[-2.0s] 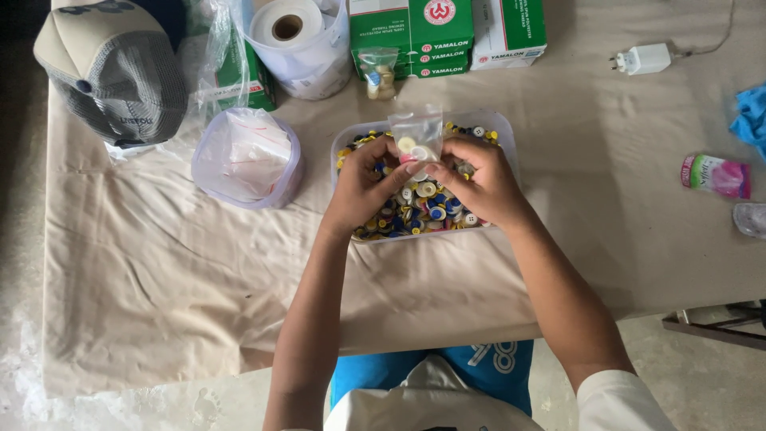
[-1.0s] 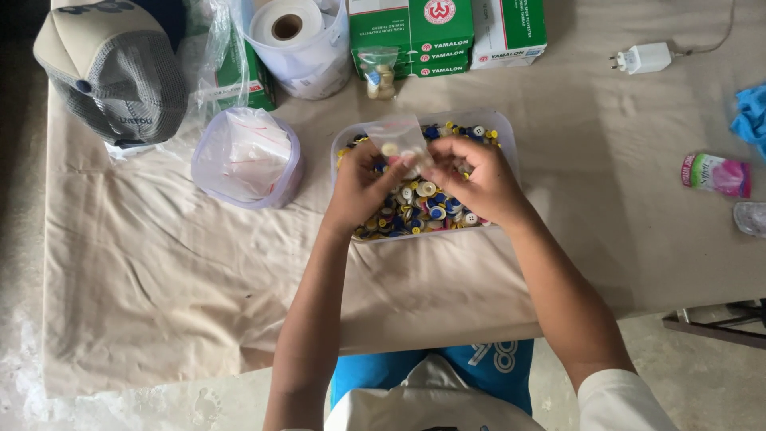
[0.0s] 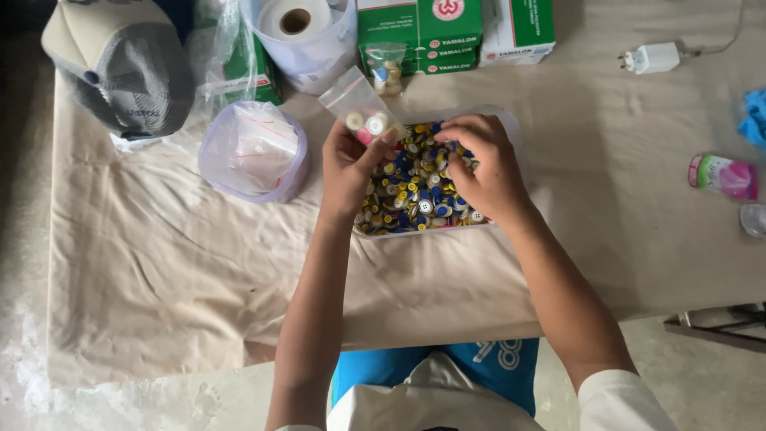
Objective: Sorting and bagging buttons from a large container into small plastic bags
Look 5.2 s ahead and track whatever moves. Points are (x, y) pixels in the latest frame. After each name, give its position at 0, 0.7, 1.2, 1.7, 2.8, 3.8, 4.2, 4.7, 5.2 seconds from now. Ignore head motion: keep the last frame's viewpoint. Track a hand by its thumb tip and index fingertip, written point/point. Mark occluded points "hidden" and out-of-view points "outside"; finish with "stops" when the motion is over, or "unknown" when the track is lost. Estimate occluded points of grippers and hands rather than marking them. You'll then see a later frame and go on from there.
small clear zip bag of buttons: (361, 108) (375, 114) (382, 120) (409, 134) (438, 156) (433, 97) (433, 101) (355, 94) (360, 99)
small whitish button: hidden (451, 151) (433, 162) (438, 154) hidden hidden hidden hidden hidden
left hand: (391, 135)/(376, 127) (403, 139)/(388, 130) (408, 140)/(395, 131) (423, 156)/(399, 142) (440, 175)/(433, 140) (461, 138)/(435, 110) (449, 123)/(420, 112) (379, 108)/(374, 101) (389, 112)/(373, 77)
right hand: (456, 150)/(438, 140) (435, 151)/(431, 145) (434, 159)/(424, 153) (440, 151)/(436, 147) (471, 134)/(458, 129) (437, 142)/(453, 141) (438, 144)/(442, 122) (411, 180)/(406, 158) (434, 149)/(415, 137)

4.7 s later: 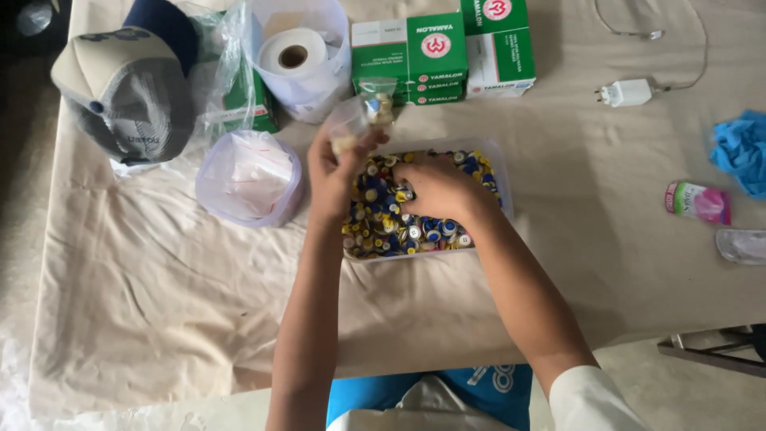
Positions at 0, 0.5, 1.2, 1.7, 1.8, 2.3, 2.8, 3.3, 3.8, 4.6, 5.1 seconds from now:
small clear zip bag of buttons: (348, 127) (354, 131) (368, 141) (348, 127) (347, 125) (354, 128) (355, 128) (366, 135) (374, 139) (384, 145) (405, 174)
cream button: hidden hidden hidden hidden hidden hidden hidden hidden hidden (432, 162) (433, 137)
left hand: (372, 139)/(366, 133) (381, 143)/(367, 110) (355, 125)/(366, 163) (340, 129)/(358, 126) (340, 129)/(359, 123) (349, 130)/(366, 126) (350, 131)/(367, 126) (361, 134)/(380, 142) (367, 139)/(384, 142) (382, 148)/(394, 133) (403, 174)/(421, 158)
right hand: (403, 206)/(398, 184) (424, 177)/(406, 166) (421, 204)/(413, 187) (430, 170)/(421, 163) (429, 172)/(426, 165) (412, 205)/(398, 188) (412, 204)/(402, 194) (428, 176)/(407, 170) (431, 176)/(415, 176) (430, 160)/(421, 155) (434, 135)/(428, 131)

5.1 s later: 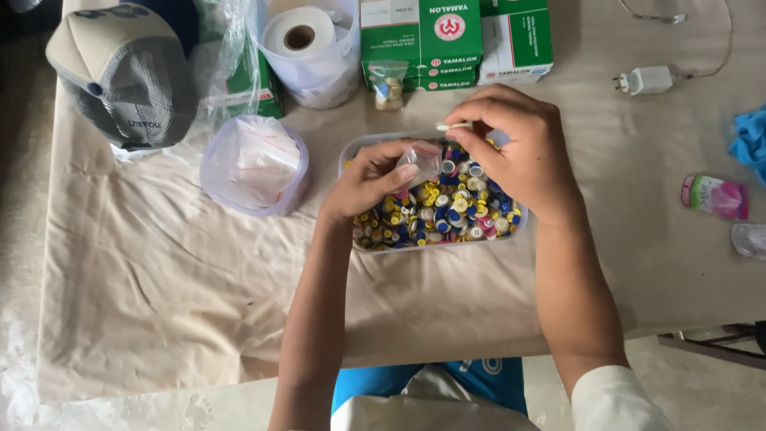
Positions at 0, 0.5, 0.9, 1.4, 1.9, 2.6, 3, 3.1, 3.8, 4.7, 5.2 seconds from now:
small clear zip bag of buttons: (418, 164) (420, 166) (400, 139) (420, 145) (418, 149) (416, 137) (393, 129) (380, 121) (356, 131) (362, 133) (371, 134)
left hand: (416, 164)/(435, 147) (418, 170)/(438, 153) (386, 127)/(417, 117) (432, 172)/(425, 149) (429, 170)/(398, 165) (437, 153)/(411, 152) (405, 144)/(393, 140) (391, 137)/(386, 125) (321, 115)/(383, 116) (339, 115)/(386, 104) (353, 119)/(394, 114)
right hand: (451, 124)/(445, 120) (447, 126)/(435, 126) (434, 127)/(435, 109) (417, 164)/(424, 163) (416, 172)/(434, 174) (421, 170)/(430, 159) (412, 188)/(416, 160) (413, 199)/(408, 176) (420, 175)/(415, 185) (428, 182)/(424, 179) (432, 182)/(424, 175)

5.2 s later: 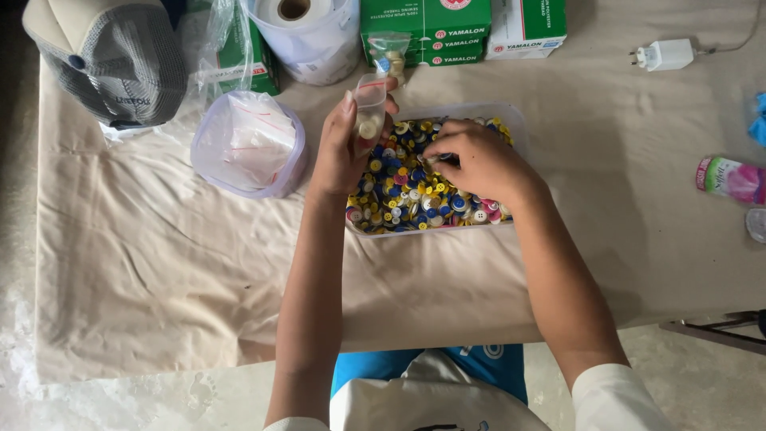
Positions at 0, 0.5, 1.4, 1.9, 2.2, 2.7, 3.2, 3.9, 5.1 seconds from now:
small clear zip bag of buttons: (370, 111) (392, 122) (409, 141) (394, 132) (401, 148) (412, 122) (412, 102) (435, 129) (380, 97)
off-white button: (431, 159) (436, 149) (414, 123) hidden hidden hidden hidden hidden hidden
left hand: (350, 96)/(394, 91) (378, 112)/(409, 102) (409, 121)/(420, 148) (380, 105)/(417, 111) (382, 105)/(435, 90) (414, 129)/(407, 129) (417, 134)/(402, 130) (433, 157)/(426, 132) (397, 111)/(395, 111)
right hand: (434, 164)/(425, 156) (440, 146)/(428, 144) (430, 126)/(418, 122) (423, 136)/(428, 101) (399, 170)/(395, 147) (408, 155)/(427, 150) (422, 150)/(428, 142) (422, 145)/(429, 138) (418, 179)/(413, 160)

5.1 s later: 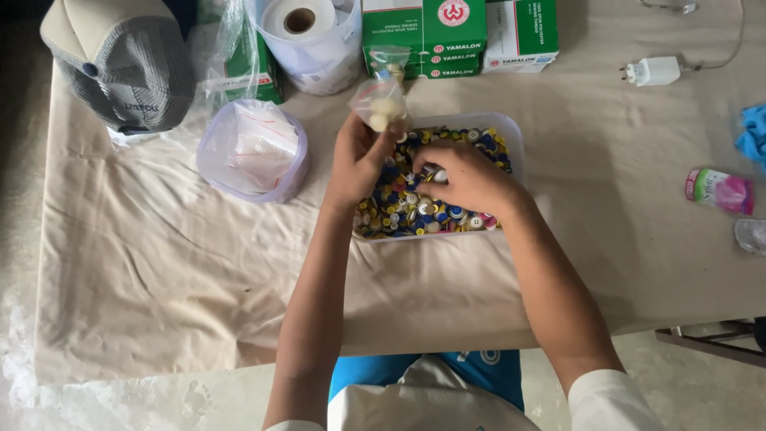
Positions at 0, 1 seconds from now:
left hand: (397, 121)/(394, 120) (399, 126)/(407, 107)

